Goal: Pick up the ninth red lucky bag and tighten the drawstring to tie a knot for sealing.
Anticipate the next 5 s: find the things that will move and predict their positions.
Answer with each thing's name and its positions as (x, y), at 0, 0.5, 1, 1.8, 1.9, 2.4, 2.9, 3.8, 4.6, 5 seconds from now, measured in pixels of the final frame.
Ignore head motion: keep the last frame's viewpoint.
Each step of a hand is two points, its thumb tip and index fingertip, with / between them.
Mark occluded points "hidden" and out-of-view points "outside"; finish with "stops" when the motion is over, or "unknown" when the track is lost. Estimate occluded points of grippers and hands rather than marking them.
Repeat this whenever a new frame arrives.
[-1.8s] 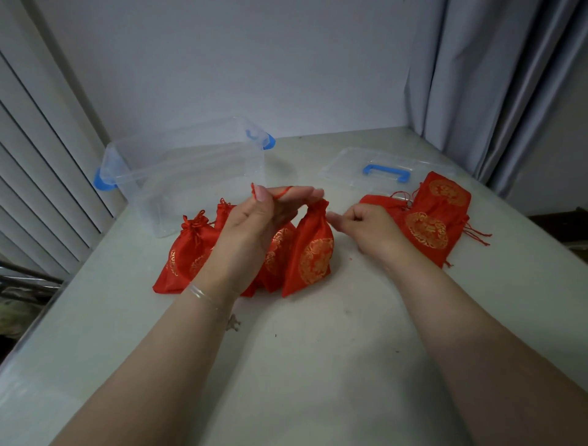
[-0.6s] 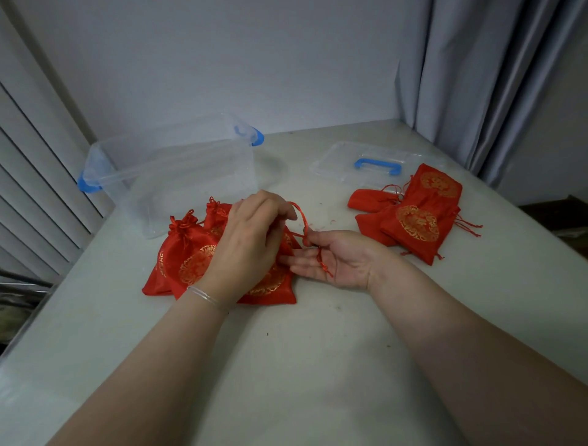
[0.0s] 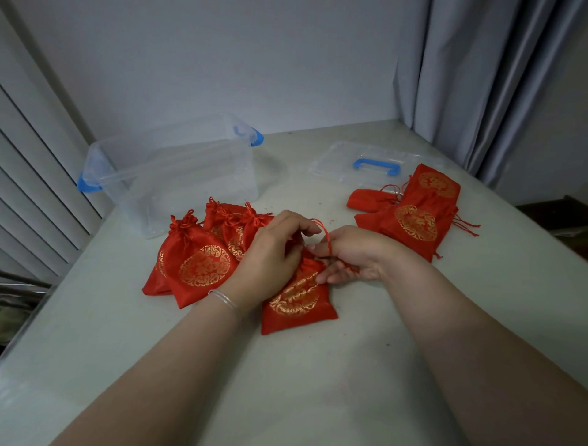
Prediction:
red drawstring lucky bag with gold emblem: (298, 296) (300, 296) (302, 294) (298, 282) (298, 280) (300, 276) (295, 276) (301, 265) (281, 280) (285, 284)
left hand: (294, 246)/(316, 229) (308, 254)/(300, 241) (301, 243)/(299, 246) (284, 222)/(293, 223) (285, 224)/(292, 222) (289, 235)/(291, 224) (289, 228)/(296, 220) (288, 228)/(289, 234) (292, 243)/(291, 233) (296, 232)/(293, 231)
right hand: (304, 248)/(310, 254) (297, 230)/(306, 241) (293, 214)/(303, 229) (299, 222)/(300, 229) (305, 211)/(306, 222) (310, 244)/(317, 255) (303, 226)/(292, 218) (316, 225)/(315, 224) (292, 230)/(289, 229) (296, 219)/(284, 213)

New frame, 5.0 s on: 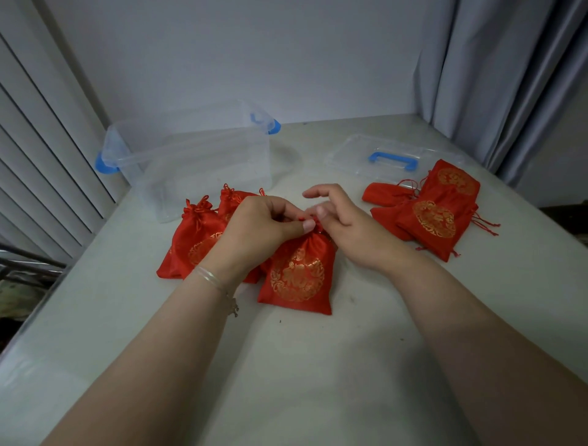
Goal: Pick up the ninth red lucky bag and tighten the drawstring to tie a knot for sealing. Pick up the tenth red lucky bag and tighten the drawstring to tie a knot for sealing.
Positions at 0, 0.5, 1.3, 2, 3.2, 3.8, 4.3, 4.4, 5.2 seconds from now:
red drawstring lucky bag with gold emblem: (300, 273) (301, 260) (320, 264) (318, 265) (317, 256) (274, 195) (265, 188) stops
red drawstring lucky bag with gold emblem: (435, 219) (435, 219) (435, 219) (435, 219) (435, 219) (461, 211) (376, 161) (325, 170) (301, 236)
knotted red lucky bag with gold emblem: (199, 241) (199, 241) (199, 241) (199, 241) (199, 241) (182, 243) (161, 278) stops
left hand: (314, 222)/(310, 221) (299, 214)/(300, 206) (309, 218)/(309, 215) (308, 218)/(313, 214) (312, 218)/(308, 210) (260, 207)/(255, 193) (294, 181)/(298, 185) (300, 180)/(316, 194) (273, 169)/(284, 191)
right hand: (314, 209)/(301, 203) (309, 214)/(315, 224) (320, 213)/(315, 216) (316, 206)/(319, 214) (325, 199)/(324, 193) (394, 207)/(427, 188) (383, 173)/(378, 158) (339, 188)/(329, 177) (334, 197)/(335, 220)

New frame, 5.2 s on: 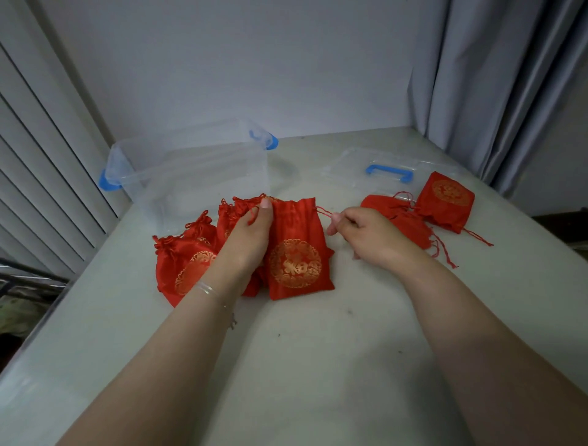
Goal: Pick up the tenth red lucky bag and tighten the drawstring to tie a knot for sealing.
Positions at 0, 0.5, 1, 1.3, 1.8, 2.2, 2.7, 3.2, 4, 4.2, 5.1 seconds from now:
red drawstring lucky bag with gold emblem: (298, 251) (326, 238) (340, 245) (330, 261) (332, 276) (328, 281) (320, 282) (320, 286) (314, 293) (313, 291) (323, 267)
left hand: (270, 186)/(282, 206) (251, 199)/(281, 221) (254, 190)/(269, 226) (271, 185)/(301, 231) (325, 237)/(316, 208) (314, 239)/(323, 196) (305, 240)/(311, 218) (312, 245)/(309, 229) (302, 245)/(320, 234) (312, 250)/(319, 232) (297, 237)/(300, 228)
right hand: (330, 211)/(331, 233) (386, 183)/(383, 194) (362, 171)/(364, 198) (305, 220)/(312, 201) (325, 194)/(316, 211) (312, 215)/(310, 232) (300, 227)/(294, 229) (307, 212)/(296, 218) (331, 196)/(323, 202) (334, 196)/(326, 204) (321, 204)/(309, 209)

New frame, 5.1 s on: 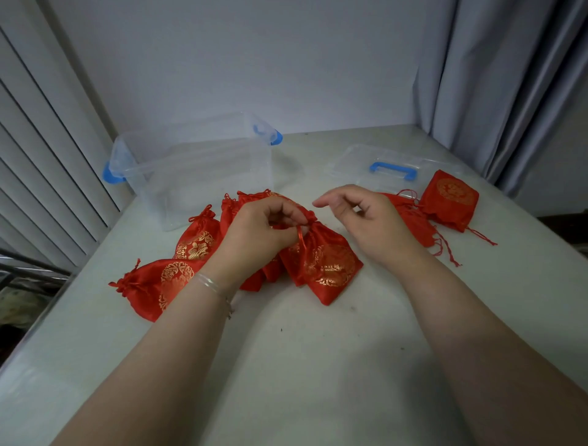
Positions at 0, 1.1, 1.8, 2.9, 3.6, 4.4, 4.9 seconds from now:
red drawstring lucky bag with gold emblem: (328, 262) (317, 277) (314, 272) (310, 281) (311, 280) (319, 269) (325, 269)
left hand: (301, 232)/(305, 224) (312, 223)/(321, 221) (322, 230)/(309, 230) (306, 242)/(308, 235) (311, 225)/(312, 225) (310, 223)/(309, 218) (301, 227)/(309, 221)
right hand: (326, 200)/(314, 204) (321, 232)/(319, 229) (326, 231)/(325, 234) (307, 225)/(306, 224) (313, 219)/(317, 227) (315, 219)/(314, 231) (307, 218)/(312, 224)

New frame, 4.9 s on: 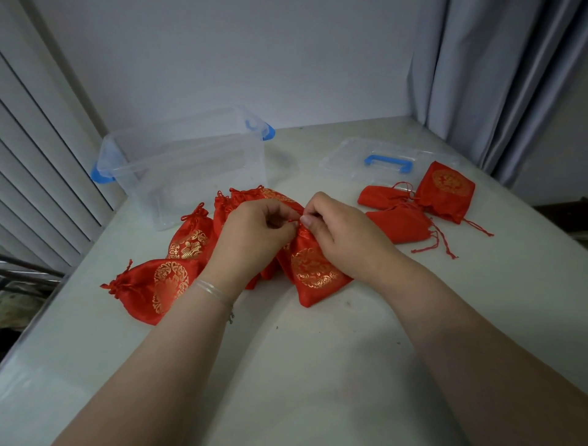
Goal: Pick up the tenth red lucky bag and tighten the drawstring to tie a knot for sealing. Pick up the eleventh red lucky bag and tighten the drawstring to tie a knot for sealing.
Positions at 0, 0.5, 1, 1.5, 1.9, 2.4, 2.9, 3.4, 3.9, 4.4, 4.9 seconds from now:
red drawstring lucky bag with gold emblem: (315, 267) (323, 269) (310, 274) (319, 270) (273, 242) (291, 247) (276, 266) stops
red drawstring lucky bag with gold emblem: (446, 190) (446, 190) (446, 190) (446, 190) (446, 190) (449, 186) (407, 152) (320, 260) (336, 265) (374, 267) (355, 288)
left hand: (294, 223)/(302, 217) (306, 220)/(308, 217) (308, 216)/(309, 219) (317, 230)/(309, 213) (261, 208)/(248, 186) (291, 224)/(297, 208) (299, 214)/(297, 194) (317, 212)/(310, 203) (286, 207)/(287, 222) (300, 233)/(299, 254) (310, 227)/(314, 224)
right hand: (299, 214)/(305, 220) (312, 225)/(303, 217) (320, 227)/(319, 224) (321, 215)/(322, 212) (378, 213)/(395, 197) (408, 197)/(427, 202) (395, 169)/(399, 150) (333, 174)/(320, 193) (333, 190)/(336, 208) (330, 213)/(355, 228) (316, 212)/(322, 223)

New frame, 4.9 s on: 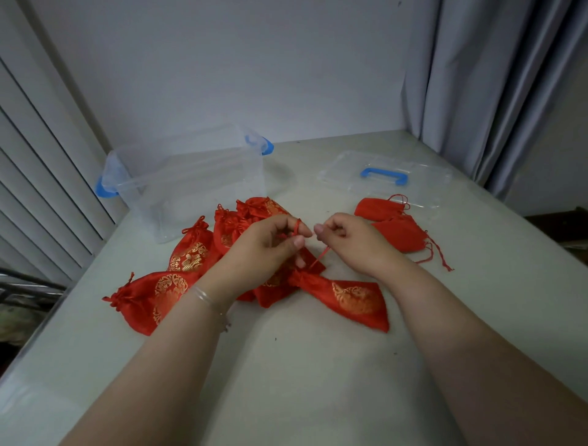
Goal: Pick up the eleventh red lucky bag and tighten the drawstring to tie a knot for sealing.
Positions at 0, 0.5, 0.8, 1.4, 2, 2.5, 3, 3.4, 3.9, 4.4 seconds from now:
red drawstring lucky bag with gold emblem: (349, 300) (345, 313) (332, 305) (320, 280) (315, 285) (299, 288) (330, 288) (329, 288) (317, 294) (308, 301)
left hand: (307, 240)/(311, 237) (322, 249)/(314, 257) (311, 236)/(309, 247) (295, 226)/(297, 231) (298, 239)/(302, 235) (302, 229)/(305, 228) (291, 234)/(309, 234) (302, 234)/(313, 233) (300, 224)/(294, 217) (292, 235)/(295, 244)
right hand: (313, 225)/(319, 236) (317, 200)/(302, 209) (313, 224)/(300, 215) (315, 217)/(322, 220) (308, 233)/(303, 232) (309, 237)/(303, 230) (320, 226)/(316, 227) (315, 230)/(312, 231) (308, 235)/(309, 230) (304, 241)/(305, 235)

